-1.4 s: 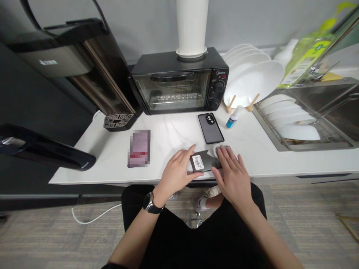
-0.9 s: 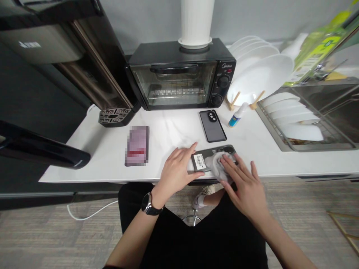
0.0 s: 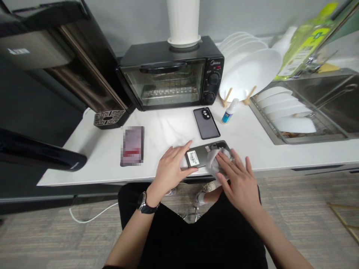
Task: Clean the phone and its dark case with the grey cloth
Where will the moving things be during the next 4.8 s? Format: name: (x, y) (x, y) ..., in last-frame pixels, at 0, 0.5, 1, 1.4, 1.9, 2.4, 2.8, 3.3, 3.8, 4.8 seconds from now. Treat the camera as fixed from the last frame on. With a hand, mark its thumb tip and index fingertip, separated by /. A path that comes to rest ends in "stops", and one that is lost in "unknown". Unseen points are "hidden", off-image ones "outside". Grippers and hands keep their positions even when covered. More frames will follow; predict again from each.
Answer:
grey phone with white sticker: (205, 155) (213, 151) (205, 154) (205, 154) (208, 152) (199, 156) (210, 152) (206, 154) (211, 152) (210, 152)
grey cloth: (217, 161) (197, 151) (215, 160) (218, 149) (201, 163) (208, 149) (195, 160) (221, 149) (193, 159) (192, 158)
right hand: (217, 173)/(216, 155) (192, 163)/(194, 146) (218, 172)/(217, 154) (208, 158)/(217, 139) (202, 181)/(202, 160) (199, 159)/(206, 142) (189, 185)/(191, 164) (216, 157)/(225, 140) (183, 184)/(186, 162) (180, 186)/(185, 160)

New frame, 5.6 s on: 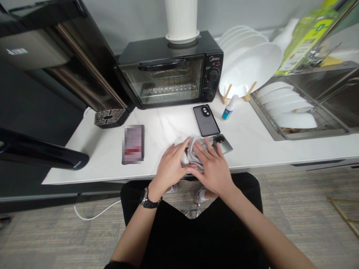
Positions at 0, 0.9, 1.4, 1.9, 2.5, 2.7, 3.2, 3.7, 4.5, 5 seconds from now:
grey phone with white sticker: (216, 145) (198, 152) (208, 148) (198, 150) (206, 148) (201, 149) (209, 146) (200, 151) (211, 147) (205, 148)
grey cloth: (195, 149) (206, 147) (206, 158) (208, 145) (220, 147) (214, 144) (203, 155) (209, 146) (202, 146) (219, 149)
right hand: (187, 169)/(192, 147) (198, 160)/(206, 139) (209, 175)/(209, 153) (201, 155)/(208, 137) (221, 159)/(224, 139) (207, 154)/(213, 135) (204, 174)/(203, 153) (201, 155)/(208, 136) (196, 159)/(203, 138) (218, 162)/(221, 142)

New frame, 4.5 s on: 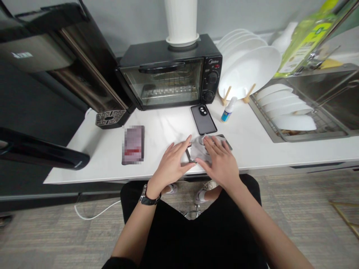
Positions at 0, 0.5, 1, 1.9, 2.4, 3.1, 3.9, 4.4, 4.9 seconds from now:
grey cloth: (201, 148) (217, 151) (191, 154) (191, 153) (213, 148) (214, 153) (216, 151) (192, 158) (191, 152)
right hand: (195, 160)/(202, 140) (216, 164)/(219, 143) (180, 173)/(186, 149) (178, 171)/(188, 148) (211, 158)/(218, 138) (215, 164)/(220, 142) (215, 163)/(221, 142) (188, 183)/(192, 157) (187, 164)/(195, 143)

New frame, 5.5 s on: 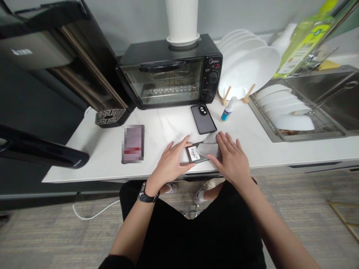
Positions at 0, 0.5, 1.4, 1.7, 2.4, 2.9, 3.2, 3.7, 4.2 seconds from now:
grey phone with white sticker: (204, 152) (208, 148) (206, 152) (202, 152) (211, 148) (208, 149) (211, 148) stops
grey cloth: (210, 146) (205, 158) (202, 150) (210, 145) (191, 157) (199, 149) (190, 152) (188, 155) (196, 155)
right hand: (206, 156)/(215, 135) (201, 177)/(203, 151) (194, 170)/(204, 142) (204, 159)/(214, 136) (186, 176)/(191, 148) (195, 167)/(202, 142) (184, 179)/(190, 148) (183, 178)/(187, 152) (199, 166)/(197, 147)

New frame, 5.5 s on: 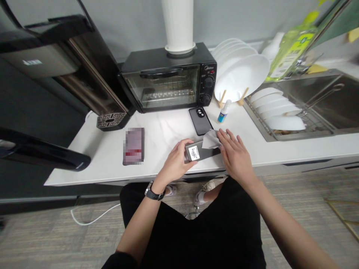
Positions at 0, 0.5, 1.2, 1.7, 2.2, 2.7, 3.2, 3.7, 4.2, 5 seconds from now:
grey phone with white sticker: (204, 150) (209, 145) (212, 146) (209, 149) (204, 149) (206, 148) stops
grey cloth: (212, 140) (179, 155) (178, 152) (192, 151) (210, 142) (220, 140) (196, 149) (181, 154) (188, 154) (191, 151)
left hand: (195, 161)/(193, 143) (186, 159)/(190, 159) (186, 158)/(187, 160) (189, 157)/(189, 158) (194, 155)/(191, 156) (194, 155)/(192, 154) (189, 155)/(189, 157) (185, 158)/(187, 160) (188, 157)/(189, 158) (187, 156)/(188, 159)
right hand: (223, 148)/(218, 131) (184, 162)/(177, 148) (184, 157)/(181, 148) (192, 153)/(190, 147) (210, 141)/(208, 142) (221, 138)/(219, 143) (196, 152)/(195, 143) (180, 159)/(176, 149) (191, 153)/(186, 146) (191, 153)/(191, 145)

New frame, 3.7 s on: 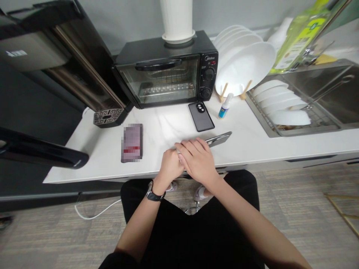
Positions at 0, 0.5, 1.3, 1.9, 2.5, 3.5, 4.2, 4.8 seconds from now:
grey phone with white sticker: (211, 142) (210, 143) (209, 144) (206, 144) (201, 146) hidden (197, 143) (196, 145)
grey cloth: (179, 152) (187, 151) (191, 148) (195, 147) (208, 140) hidden (195, 132) (193, 134)
left hand: (184, 156)/(186, 158) (187, 154)/(188, 155) (187, 154)/(187, 156) (188, 153)/(186, 156) (189, 153)/(188, 152) (200, 136)/(201, 143) (202, 134)/(202, 138) (201, 134)/(202, 138)
right hand: (178, 156)/(175, 146) (190, 150)/(185, 143) (191, 150)/(190, 142) (196, 146)/(196, 141) (205, 143)/(204, 143) (193, 135)/(189, 128) (200, 129)/(195, 123) (198, 129)/(194, 123)

